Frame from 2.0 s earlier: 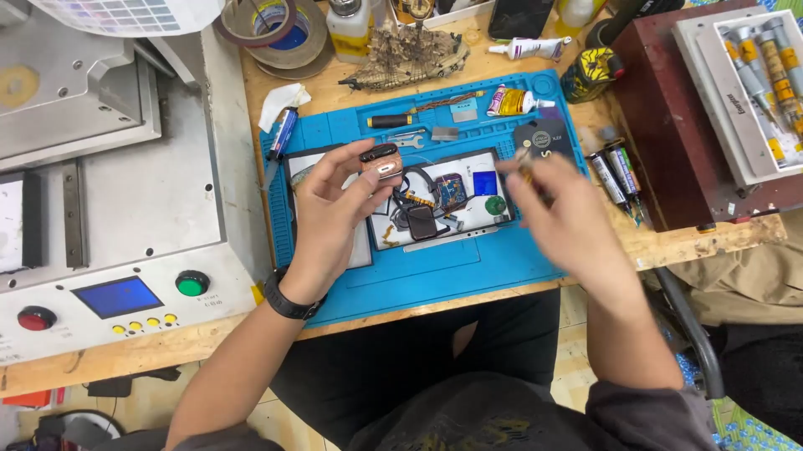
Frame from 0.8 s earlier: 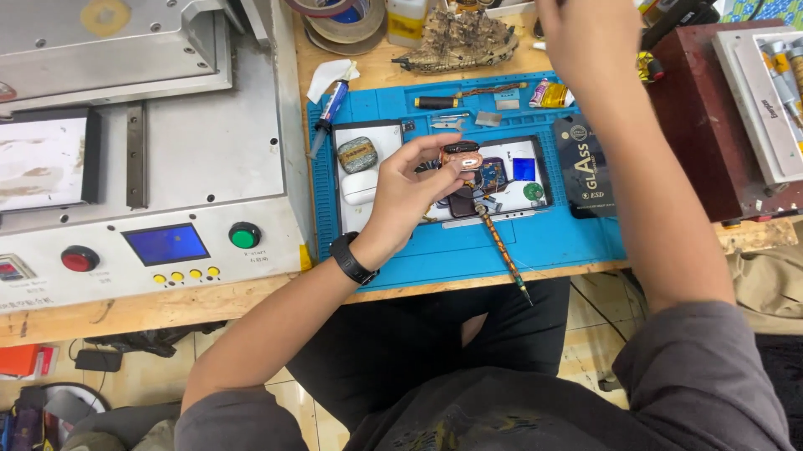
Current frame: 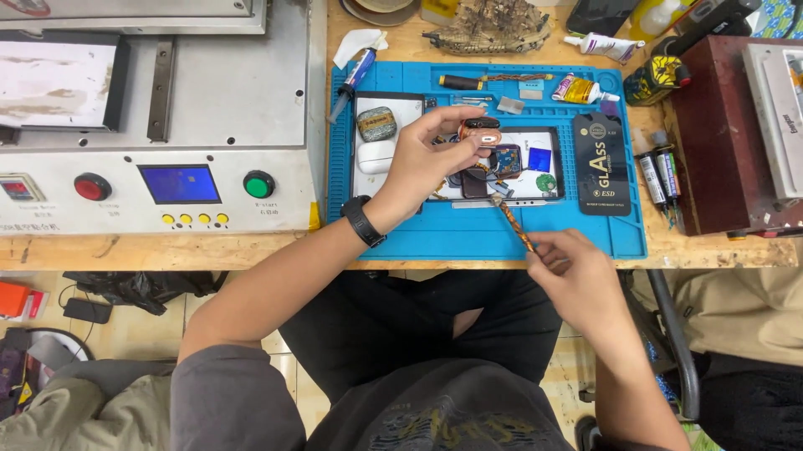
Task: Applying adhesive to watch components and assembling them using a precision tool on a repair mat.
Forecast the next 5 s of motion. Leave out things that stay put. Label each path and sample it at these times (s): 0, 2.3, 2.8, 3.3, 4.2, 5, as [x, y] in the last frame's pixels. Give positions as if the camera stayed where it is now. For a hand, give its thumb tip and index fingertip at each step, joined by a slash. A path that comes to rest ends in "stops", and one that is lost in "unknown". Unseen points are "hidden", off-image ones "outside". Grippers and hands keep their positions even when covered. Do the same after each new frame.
copper and black electronic component: [482, 133] [492, 136] [501, 148] [502, 144] stops
small white glue bottle: hidden hidden hidden hidden [696, 8] outside
left hand: [480, 138]/[481, 106] [489, 153]/[491, 119] [497, 160]/[500, 128] [499, 154]/[501, 124] stops
right hand: [530, 258]/[529, 239] [536, 7]/[542, 24] unknown

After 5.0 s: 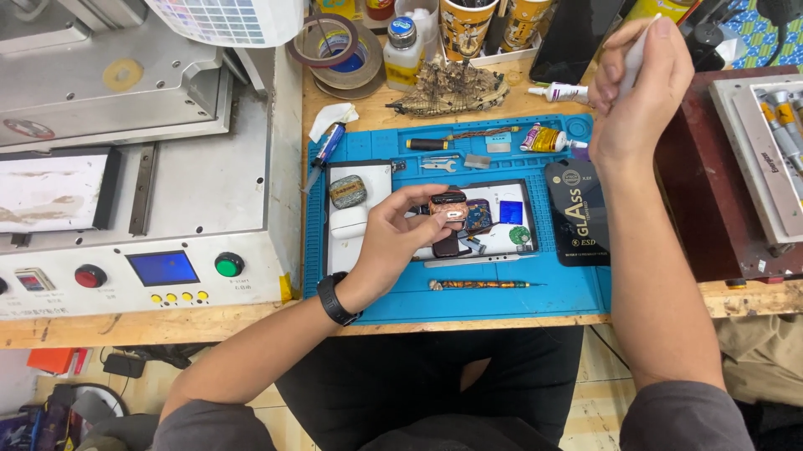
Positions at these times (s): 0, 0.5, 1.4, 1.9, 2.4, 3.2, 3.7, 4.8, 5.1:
small white glue bottle: [634, 60] [618, 56] [587, 49] [568, 98] [537, 130] [529, 129] [518, 136] [632, 170] [623, 182]
small white glue bottle cap: hidden hidden [596, 31] [536, 87] [512, 132] [495, 148] stops
right hand: [657, 28]/[610, 51] [651, 23]/[620, 60] [592, 42]/[577, 42] [530, 91]/[537, 93] [511, 136]/[519, 139] [501, 131]/[514, 134] [502, 144]/[510, 143] [611, 177]/[618, 161] [621, 188]/[627, 160]

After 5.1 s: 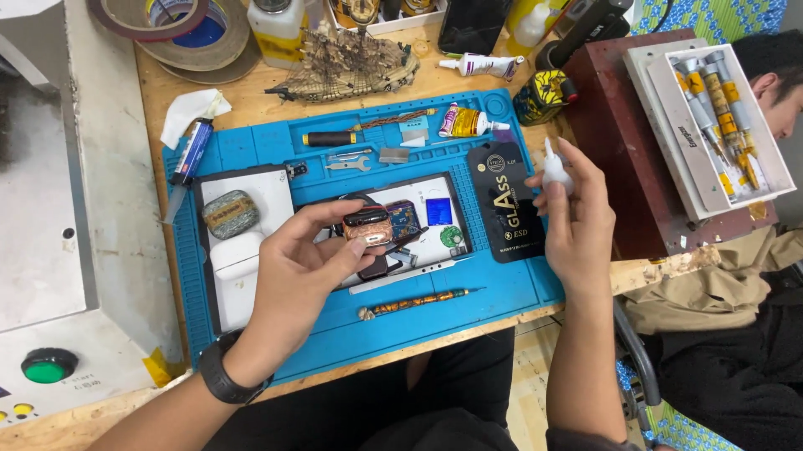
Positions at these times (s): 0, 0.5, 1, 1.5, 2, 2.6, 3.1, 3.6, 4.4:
copper and black electronic component: [368, 228] [370, 223] [367, 225] [368, 227] [368, 226] [368, 227] [369, 229] [403, 279] [376, 278]
small white glue bottle: [556, 175] [545, 179] [530, 183] [522, 187] [522, 188] [523, 188] [523, 189] [572, 180] [390, 203]
left hand: [362, 245]/[361, 207] [363, 240]/[360, 204] [361, 244]/[357, 208] [361, 245]/[358, 207] [361, 245]/[358, 209] [361, 247]/[358, 209] [363, 249]/[360, 211] [397, 295]/[403, 257] [370, 303]/[360, 244]
right hand: [555, 183]/[557, 151] [547, 184]/[554, 171] [540, 185]/[540, 170] [535, 185]/[531, 170] [536, 186]/[533, 173] [536, 186]/[532, 175] [538, 186]/[534, 177] [571, 179]/[598, 174] [391, 219]/[398, 193]

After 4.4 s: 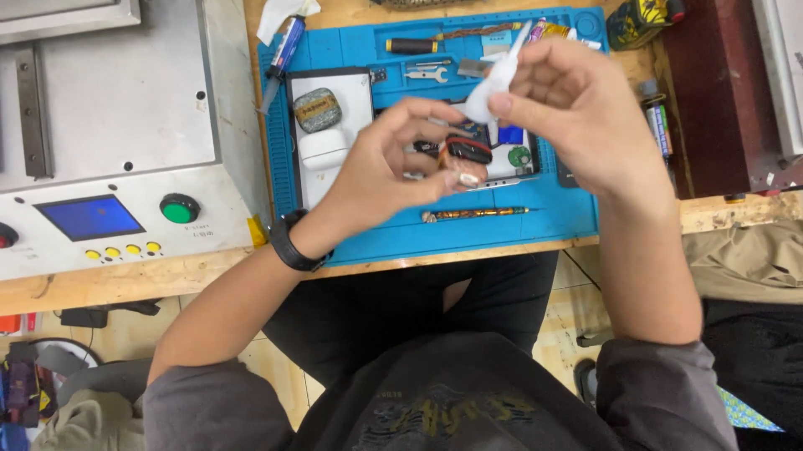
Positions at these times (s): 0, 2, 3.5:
copper and black electronic component: [467, 162] [499, 276] [496, 285]
small white glue bottle: [491, 90] [465, 216] [470, 232]
left hand: [458, 184]/[457, 128] [483, 281]/[479, 237] [483, 291]/[483, 263]

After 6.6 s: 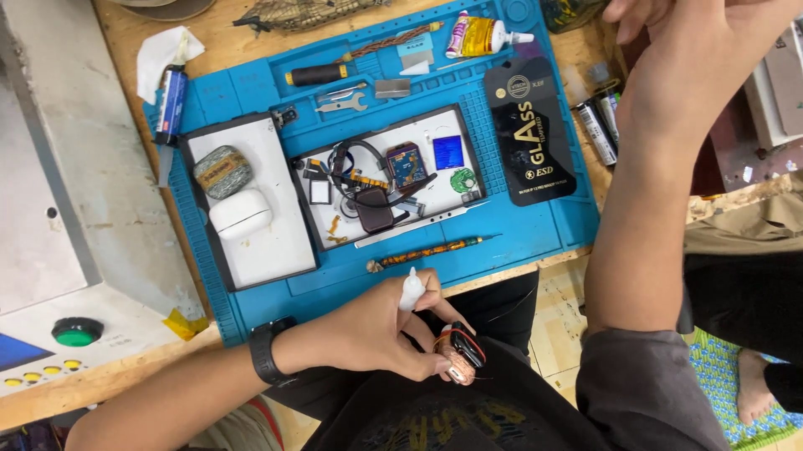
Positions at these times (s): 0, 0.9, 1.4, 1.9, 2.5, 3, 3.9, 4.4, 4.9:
copper and black electronic component: [460, 355] [451, 361] [450, 349] [452, 344] [451, 341] [445, 341] [456, 353] [450, 353] [431, 319]
small white glue bottle: [412, 292] [404, 296] [401, 287] [401, 285] [393, 290] [387, 292] [409, 265] hidden hidden
small white glue bottle cap: [417, 68] [415, 67] [409, 254] [408, 261] [403, 263] [395, 270] [437, 209] hidden hidden
left hand: [444, 362]/[412, 310] [434, 371]/[409, 319] [438, 357]/[404, 311] [437, 356]/[445, 329] [436, 352]/[454, 314] [431, 354]/[460, 314] [440, 363]/[449, 296] [431, 356]/[432, 299] [412, 321]/[405, 274]
right hand: outside/[639, 15] [418, 64]/[416, 59] [409, 273]/[392, 261] [406, 280]/[395, 276] [392, 285]/[397, 278] [384, 284]/[383, 281] [416, 238]/[399, 235] outside unknown

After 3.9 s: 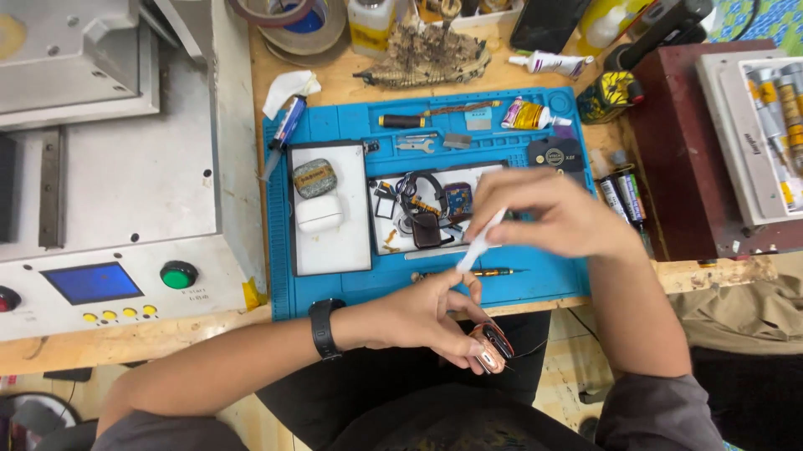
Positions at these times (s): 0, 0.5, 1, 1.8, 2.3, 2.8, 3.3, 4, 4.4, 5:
copper and black electronic component: [491, 347] [486, 345] [478, 309] [483, 219] [484, 274] [484, 268] [476, 254] [477, 248] [472, 245] [456, 217]
orange patterned precision screwdriver: [470, 273] [470, 273] [470, 273] [487, 294] [733, 301] [694, 292] [666, 216] [631, 213] [668, 218] [577, 246]
left hand: [479, 350]/[487, 302] [473, 342]/[474, 301] [464, 305]/[459, 271] [470, 223]/[449, 185] [471, 278]/[461, 235] [472, 273]/[472, 231] [468, 259]/[484, 227] [467, 255]/[482, 221] [457, 252]/[474, 215] [444, 244]/[450, 194]
right hand: [483, 232]/[470, 230] outside unknown

